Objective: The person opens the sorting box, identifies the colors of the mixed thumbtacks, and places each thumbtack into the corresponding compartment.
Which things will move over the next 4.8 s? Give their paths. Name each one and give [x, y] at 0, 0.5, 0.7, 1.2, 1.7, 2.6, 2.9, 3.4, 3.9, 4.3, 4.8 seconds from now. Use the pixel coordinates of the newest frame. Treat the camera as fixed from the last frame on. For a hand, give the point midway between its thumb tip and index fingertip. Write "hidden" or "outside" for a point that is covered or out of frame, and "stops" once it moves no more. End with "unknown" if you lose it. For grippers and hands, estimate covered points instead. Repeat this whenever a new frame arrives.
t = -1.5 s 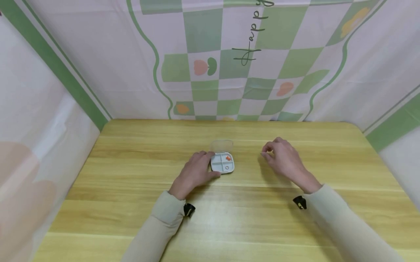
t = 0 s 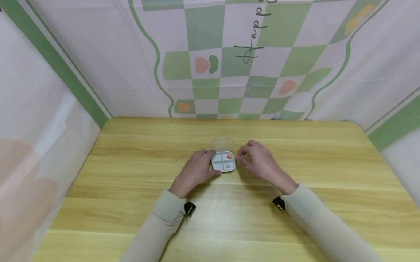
white thumbtack: [237, 157] [232, 161] [230, 163] stops
right hand: [246, 159] [240, 164] [239, 165] [239, 165] [238, 165] [249, 162] [252, 161] [258, 159] [264, 160] [271, 157] [274, 155]

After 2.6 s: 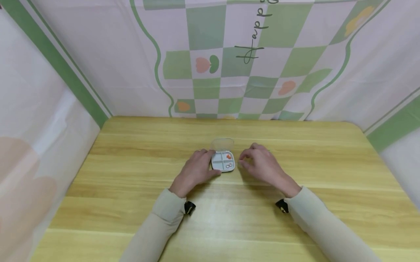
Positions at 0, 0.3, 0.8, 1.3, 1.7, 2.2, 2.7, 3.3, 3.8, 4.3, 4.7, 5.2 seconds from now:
green thumbtack: [264, 154] [264, 154] [264, 154] [264, 154] [264, 154] [264, 153] [264, 154] [257, 156] [246, 157] [235, 159] [226, 161] [222, 162]
right hand: [249, 162] [252, 161] [257, 159] [264, 160] [271, 157] [274, 155] [273, 155] [267, 157] [255, 159] [243, 162] [235, 163] [231, 164]

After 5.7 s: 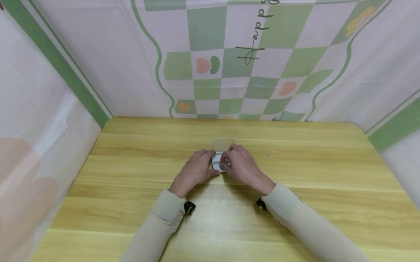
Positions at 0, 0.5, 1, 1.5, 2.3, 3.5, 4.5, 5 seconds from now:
green thumbtack: [268, 154] [268, 154] [268, 154] [268, 154] hidden [267, 154] [265, 154] [258, 153]
right hand: [231, 164] [231, 165] [231, 165] [237, 163] [257, 156] [276, 155] [274, 156] [267, 156]

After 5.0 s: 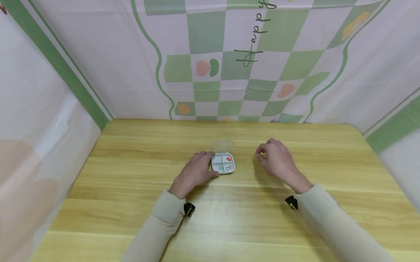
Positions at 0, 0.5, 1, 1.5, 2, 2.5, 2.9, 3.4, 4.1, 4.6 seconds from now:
green thumbtack: [257, 154] [251, 155] [243, 157] [234, 160] [227, 162] [221, 165] [219, 167] stops
right hand: [266, 157] [261, 157] [252, 159] [243, 162] [235, 164] [230, 166] [229, 168] [230, 168] [230, 168] [236, 165]

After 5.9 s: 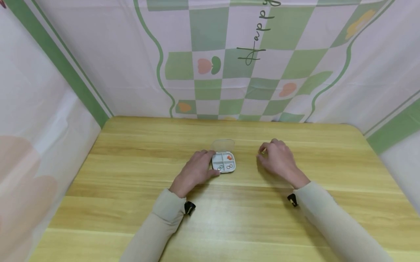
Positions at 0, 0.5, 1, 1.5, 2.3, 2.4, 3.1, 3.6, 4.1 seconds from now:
yellow thumbtack: [264, 153] [264, 153] [264, 153] [262, 152] [246, 153] [243, 153] [229, 155] [222, 156] [221, 157]
right hand: [269, 154] [272, 153] [273, 154] [272, 153] [256, 155] [253, 155] [239, 157] [232, 158] [230, 158]

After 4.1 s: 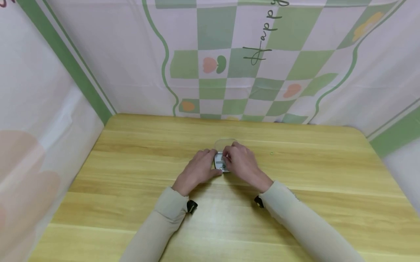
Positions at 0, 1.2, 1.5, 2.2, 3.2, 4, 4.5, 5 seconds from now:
right hand: [233, 158] [240, 158] [246, 157] [256, 154] [274, 153] [280, 153] stops

